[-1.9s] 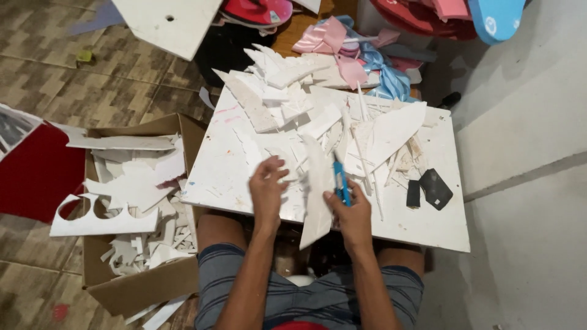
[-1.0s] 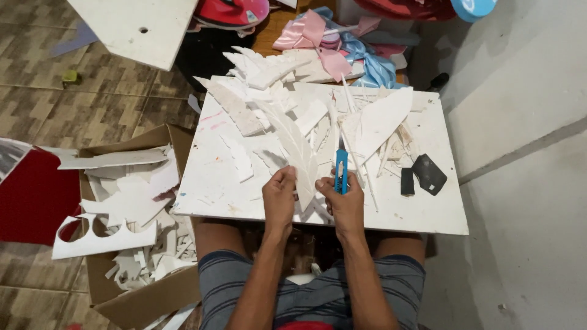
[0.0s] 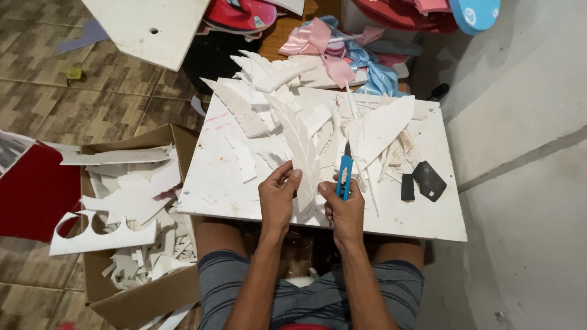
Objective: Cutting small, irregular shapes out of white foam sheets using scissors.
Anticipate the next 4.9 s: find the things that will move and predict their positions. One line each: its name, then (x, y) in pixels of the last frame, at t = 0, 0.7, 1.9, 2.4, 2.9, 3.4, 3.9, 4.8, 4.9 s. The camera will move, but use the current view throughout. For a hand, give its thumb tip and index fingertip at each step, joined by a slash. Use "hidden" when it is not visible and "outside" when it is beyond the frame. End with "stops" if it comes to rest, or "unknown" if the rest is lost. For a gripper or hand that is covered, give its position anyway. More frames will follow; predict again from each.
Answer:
blue utility knife: (345, 175) (354, 177) (353, 178) (357, 179) (362, 178) (369, 180) (355, 178) (338, 182) (337, 182)
large carved white foam leaf: (301, 149) (304, 151) (311, 166) (303, 169) (332, 152) (312, 146) (322, 146) (290, 161) (289, 162)
left hand: (296, 171)/(291, 163) (296, 171)/(291, 164) (296, 170)/(271, 152) (238, 166)/(240, 162) (330, 188)/(322, 181) (315, 181)/(313, 178) (317, 179)/(311, 172) (286, 168)/(285, 165) (285, 170)/(285, 168)
right hand: (318, 182)/(333, 179) (340, 176)/(335, 188) (330, 184)/(338, 174) (334, 187)/(341, 176) (336, 183)/(348, 176) (347, 181)/(355, 174) (330, 183)/(340, 175) (315, 192)/(321, 183) (314, 192)/(320, 184)

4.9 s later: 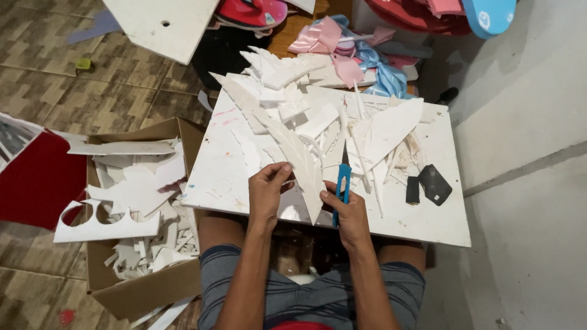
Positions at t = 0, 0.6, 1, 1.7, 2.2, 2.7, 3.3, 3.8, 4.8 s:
blue utility knife: (343, 182) (372, 185) (372, 183) (351, 155) (320, 141) (342, 190) (370, 140) (356, 162) (345, 185)
large carved white foam leaf: (296, 159) (346, 157) (347, 153) (324, 130) (268, 121) (251, 119) stops
curved white foam leaf: (293, 72) (293, 72) (293, 72) (293, 72) (293, 72) (295, 67) (311, 96) (331, 143) (307, 167)
small serrated white foam piece: (249, 154) (241, 138) (256, 143) (262, 86) (232, 107) (236, 126) (240, 146) stops
left hand: (291, 167)/(291, 165) (261, 150)/(241, 148) (268, 157)/(246, 150) (276, 112)/(246, 92) (260, 124)/(227, 111) (283, 85)/(274, 65) (297, 129)/(309, 129) (331, 155)/(320, 144) (308, 154)/(311, 146)
right hand: (320, 191)/(325, 182) (349, 183)/(356, 179) (349, 184)/(356, 179) (328, 159)/(336, 153) (304, 149)/(308, 143) (327, 193)/(326, 190) (348, 139)/(355, 133) (334, 169)/(342, 158) (324, 194)/(330, 182)

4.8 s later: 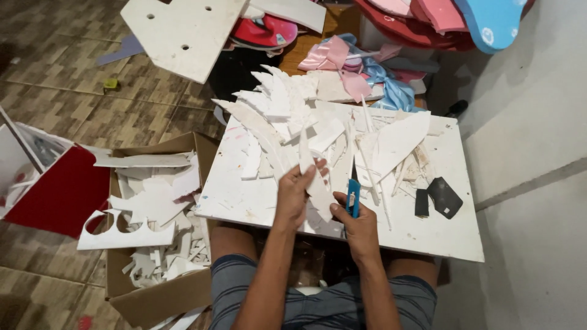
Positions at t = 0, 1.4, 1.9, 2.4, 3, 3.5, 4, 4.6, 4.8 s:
blue utility knife: (352, 196) (351, 175) (376, 159) (351, 180) (354, 187) (343, 180) (311, 155) (308, 157) (305, 160)
curved white foam leaf: (315, 179) (332, 186) (312, 151) (326, 170) (315, 179) (309, 177) (301, 168) stops
left hand: (315, 166)/(318, 159) (325, 188)/(311, 167) (307, 186)/(299, 184) (306, 171)/(306, 162) (309, 174)/(305, 169) (302, 175)/(299, 172) stops
right hand: (331, 206)/(338, 194) (337, 192)/(337, 184) (357, 164)/(360, 155) (334, 188)/(339, 176) (334, 194)/(340, 182) (325, 193)/(345, 169) (313, 174)/(318, 153) (309, 175)/(314, 157) (307, 178)/(311, 159)

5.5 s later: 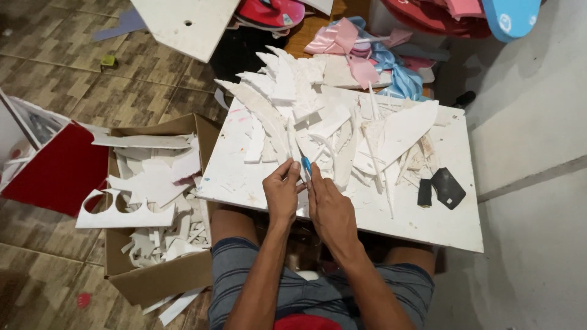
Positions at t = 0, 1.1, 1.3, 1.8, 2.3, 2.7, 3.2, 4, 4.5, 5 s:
blue utility knife: (306, 165) (329, 198) (334, 205) (363, 226) (359, 183) (340, 190) (323, 167) (313, 163) stops
curved white foam leaf: (295, 152) (307, 166) (308, 167) (304, 170) (327, 178) (315, 195) (311, 189) (306, 182) stops
left hand: (298, 163)/(291, 158) (297, 164)/(293, 160) (298, 164)/(295, 162) (290, 161)/(287, 156) (313, 171)/(312, 160) (301, 162)/(298, 152) (297, 164)/(292, 153) stops
right hand: (311, 187)/(311, 166) (341, 220)/(332, 197) (348, 227)/(337, 203) (377, 249)/(370, 225) (338, 194)/(353, 179) (336, 199)/(339, 190) (327, 180)/(330, 165) (319, 175)/(322, 159) (319, 172)/(322, 157) (319, 170)/(321, 154)

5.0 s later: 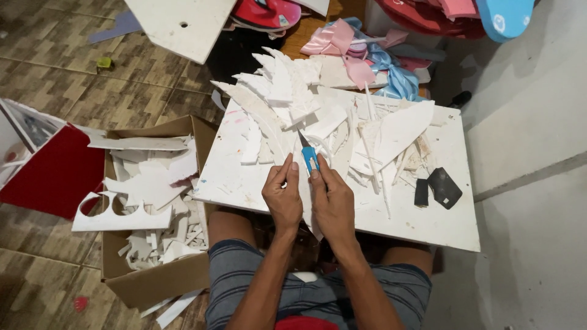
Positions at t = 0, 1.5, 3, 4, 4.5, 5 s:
blue utility knife: (310, 159) (308, 164) (307, 182) (312, 176) (308, 184) (310, 196)
curved white foam leaf: (304, 183) (303, 185) (299, 189) (300, 173) (296, 171) (295, 169)
right hand: (315, 171)/(317, 155) (314, 176)/(315, 159) (310, 196)/(313, 179) (316, 190)/(318, 172) (313, 199)/(313, 180) (317, 213)/(317, 193)

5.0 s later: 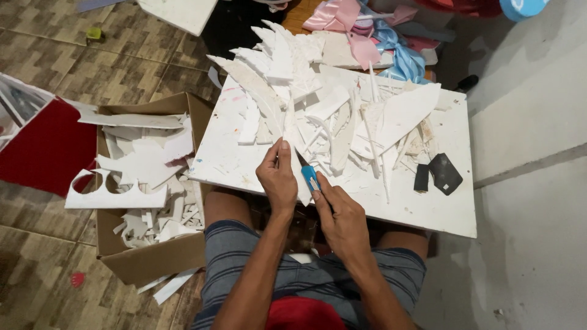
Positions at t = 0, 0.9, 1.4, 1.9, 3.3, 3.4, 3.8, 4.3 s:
blue utility knife: (310, 178) (322, 180) (317, 183) (320, 197) (302, 165) (301, 165) (296, 168) (301, 178)
curved white foam leaf: (294, 149) (300, 141) (298, 141) (296, 141) (287, 130) (287, 130) (283, 128) (282, 128)
left hand: (284, 144)/(282, 136) (286, 141)/(302, 139) (284, 141)/(309, 139) (281, 139)/(305, 137) (278, 141)/(297, 133) (279, 140)/(297, 133) (276, 140)/(293, 131) (272, 139)/(296, 133)
right hand: (317, 195)/(317, 175) (328, 197)/(328, 179) (323, 200)/(322, 182) (329, 218)/(328, 191) (303, 186)/(307, 160) (303, 186)/(307, 160) (300, 191)/(302, 166) (305, 205)/(306, 178)

